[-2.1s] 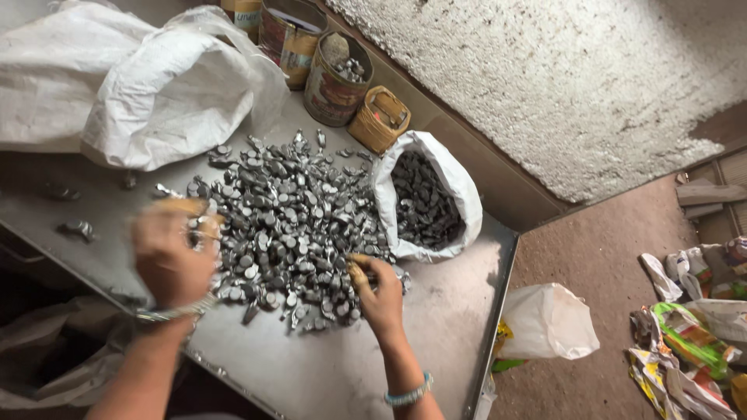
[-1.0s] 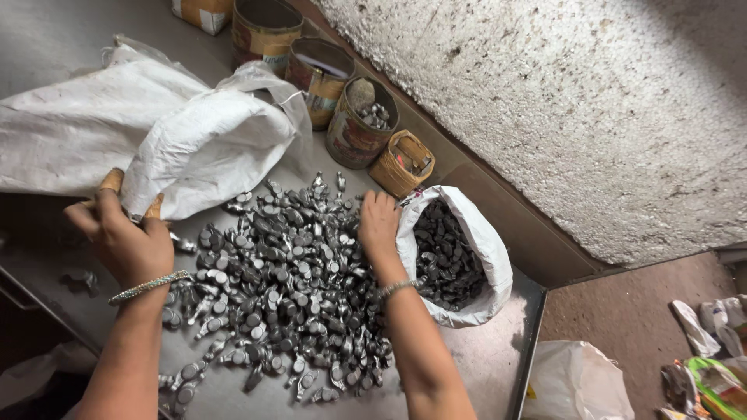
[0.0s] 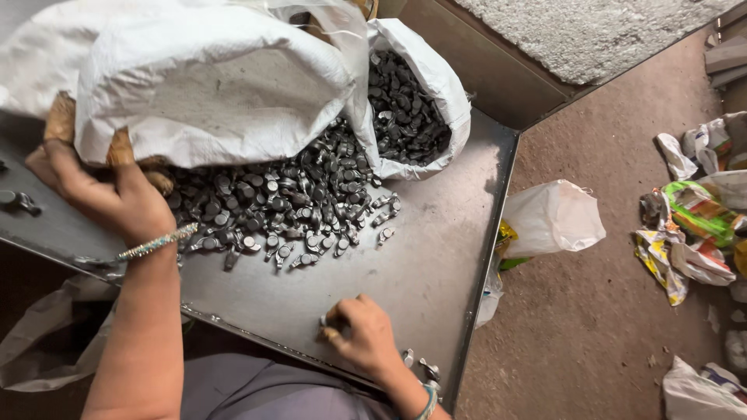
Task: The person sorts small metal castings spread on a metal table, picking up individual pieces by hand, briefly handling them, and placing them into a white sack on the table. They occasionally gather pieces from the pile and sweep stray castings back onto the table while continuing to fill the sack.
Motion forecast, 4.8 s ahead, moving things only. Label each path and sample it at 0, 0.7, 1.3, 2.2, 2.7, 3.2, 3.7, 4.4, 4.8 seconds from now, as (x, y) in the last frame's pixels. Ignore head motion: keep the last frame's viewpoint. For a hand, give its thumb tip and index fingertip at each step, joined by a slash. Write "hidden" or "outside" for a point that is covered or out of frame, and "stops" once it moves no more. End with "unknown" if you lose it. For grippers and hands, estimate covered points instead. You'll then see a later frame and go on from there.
large white woven sack: (198, 87) (191, 112) (168, 170) (125, 166) (126, 162) (137, 155) (165, 157) (171, 159) (176, 151)
pile of metal castings: (286, 198) (286, 198) (286, 198) (286, 198) (303, 171) (223, 163) stops
small metal casting: (326, 321) (327, 336) (327, 336) (327, 336) (327, 336) hidden hidden hidden hidden
left hand: (120, 131)/(68, 112) (92, 146)/(66, 138) (102, 204)/(42, 193) (19, 169)/outside outside (4, 169)/(17, 165) (66, 162)/(67, 171) (50, 175)/(62, 162) (43, 176)/(51, 166)
right hand: (328, 327)/(335, 315) (306, 232)/(368, 193) (271, 238)/(271, 211) (380, 199)/(389, 181) (308, 232)/(318, 207) (302, 306)/(302, 278) (317, 345)/(316, 327) (318, 341)/(323, 327) (319, 339)/(321, 324)

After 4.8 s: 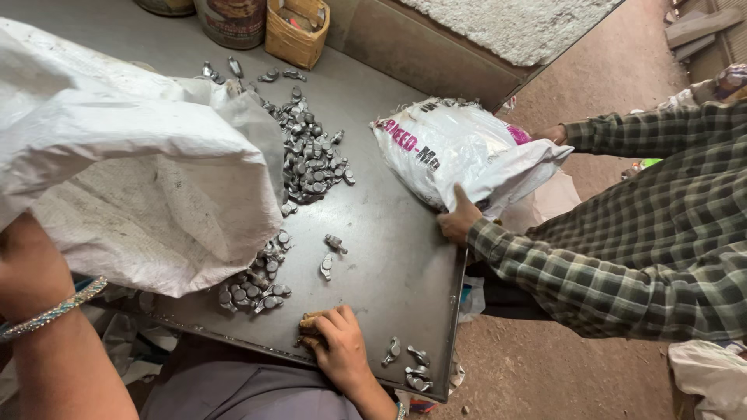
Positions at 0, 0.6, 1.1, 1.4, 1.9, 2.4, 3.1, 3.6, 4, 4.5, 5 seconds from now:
large white woven sack: (140, 169) (247, 71) (370, 55) (448, 90) (396, 131) (396, 131) (396, 131) (396, 131) (405, 142) stops
small metal casting: hidden hidden hidden hidden (319, 320) (270, 308) hidden hidden hidden hidden hidden
small metal casting: (335, 244) (335, 244) (335, 244) (335, 244) (335, 244) (335, 244) (335, 244) (335, 244) (334, 244) (379, 273) (413, 280)
left hand: (8, 207)/(16, 198) (120, 26)/(66, 19) outside (382, 44)/(376, 13) (367, 157)/(315, 92) (279, 291)/(289, 287) (19, 329)/outside (292, 180)/(266, 126) (342, 151)/(318, 105) (348, 140)/(335, 100) (336, 148)/(334, 105)
right hand: (308, 341)/(307, 326) (311, 343)/(308, 326) (312, 340)/(310, 325) (299, 331)/(307, 320) (320, 327)/(328, 308) (287, 318)/(301, 275) (309, 306)/(312, 279) (371, 230)/(372, 211) (336, 259)/(342, 224) (378, 280)/(393, 257) (331, 279)/(334, 259)

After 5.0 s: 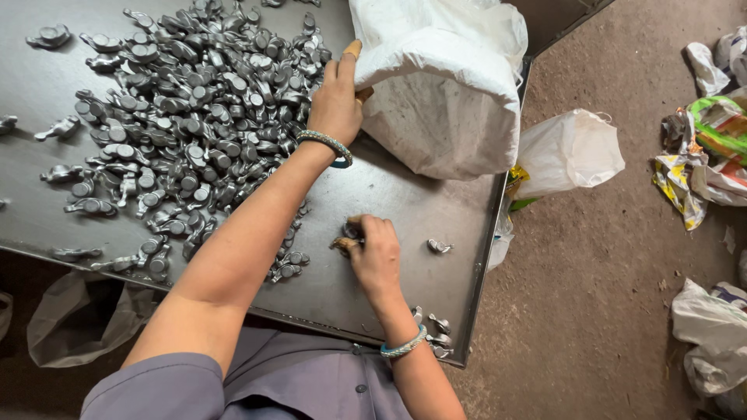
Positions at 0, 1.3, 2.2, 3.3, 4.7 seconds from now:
large white woven sack: (441, 87) (471, 55) (439, 86) stops
pile of metal castings: (193, 123) (193, 123) (193, 134) (205, 154) (231, 183)
small metal casting: (353, 231) (392, 175) hidden hidden hidden
left hand: (357, 93)/(356, 39) (404, 33)/outside (339, 90)/(334, 50) (340, 172)/(336, 147) (295, 135)/(286, 96)
right hand: (350, 241)/(353, 220) (390, 156)/(394, 139) (312, 163)/(321, 82) (346, 298)/(334, 241) (343, 299)/(350, 247)

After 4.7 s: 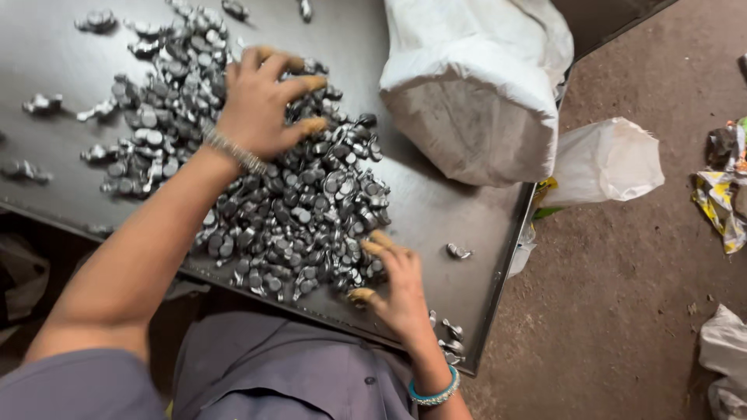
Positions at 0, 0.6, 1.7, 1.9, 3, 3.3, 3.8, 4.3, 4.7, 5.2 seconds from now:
pile of metal castings: (257, 175) (257, 154) stops
small metal casting: hidden hidden hidden hidden hidden (374, 304) (383, 297) (394, 278) stops
left hand: (321, 129)/(316, 89) (274, 294)/(275, 238) (331, 240)/(333, 196) (336, 257)/(328, 211) (305, 232)/(310, 224) (309, 219)/(313, 212) (346, 242)/(349, 231) (378, 280)/(385, 267) (377, 274)/(378, 270) (376, 277)/(378, 268)
right hand: (357, 296)/(368, 245) (354, 245)/(364, 211) (373, 268)/(367, 249) (376, 284)/(383, 251) (379, 317)/(374, 290) (368, 319)/(379, 295) (385, 303)/(401, 293) (405, 286)/(402, 271) (407, 281)/(396, 278) (412, 288)/(400, 278)

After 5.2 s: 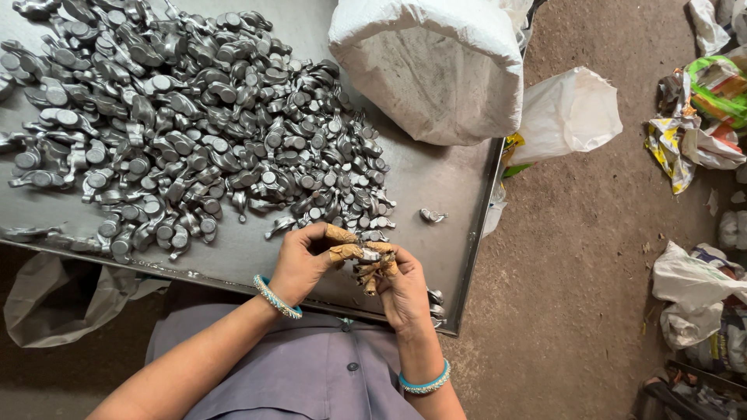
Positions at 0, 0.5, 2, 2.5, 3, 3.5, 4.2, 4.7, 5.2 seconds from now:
small metal casting: (370, 253) (405, 246) (461, 252) stops
small metal casting: hidden hidden (408, 250) (405, 255) (404, 252) (408, 257) (387, 256) hidden hidden
small metal casting: hidden hidden (351, 244) (349, 247) (349, 246) (350, 246) (334, 260) (316, 273) hidden
left hand: (351, 251)/(352, 242) (341, 261)/(340, 243) (346, 270)/(352, 241) (348, 261)/(351, 244) (348, 256)/(350, 239) (343, 258)/(346, 239) (341, 246)/(355, 248) (333, 239)/(347, 253) (351, 272)/(347, 240)
right hand: (388, 258)/(375, 250) (414, 250)/(417, 245) (414, 263)/(413, 243) (410, 263)/(407, 243) (407, 260)/(401, 239) (399, 262)/(416, 247) (382, 267)/(391, 247) (379, 255)/(387, 238) (379, 251)/(384, 237)

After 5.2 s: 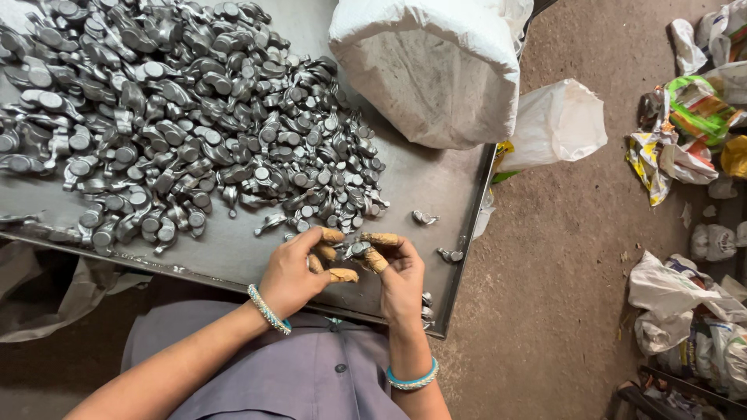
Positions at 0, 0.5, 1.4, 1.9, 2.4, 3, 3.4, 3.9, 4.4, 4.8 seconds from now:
small metal casting: (355, 249) (356, 256) (437, 253) stops
small metal casting: hidden hidden (356, 216) (361, 233) (359, 250) hidden hidden hidden hidden hidden
left hand: (341, 271)/(338, 239) (343, 267)/(342, 252) (330, 247)/(330, 237) (340, 247)/(343, 218) (337, 246)/(340, 253) (314, 228)/(326, 238) (316, 234)/(325, 244) (320, 235)/(329, 242) (331, 255)/(336, 256) (327, 252)/(332, 254)
right hand: (370, 252)/(375, 238) (371, 259)/(368, 244) (365, 213)/(365, 190) (377, 242)/(386, 229) (375, 253)/(367, 244) (367, 221)/(379, 198) (374, 217)/(376, 208) (357, 229)/(371, 215) (367, 258)/(378, 242) (374, 238)/(397, 225)

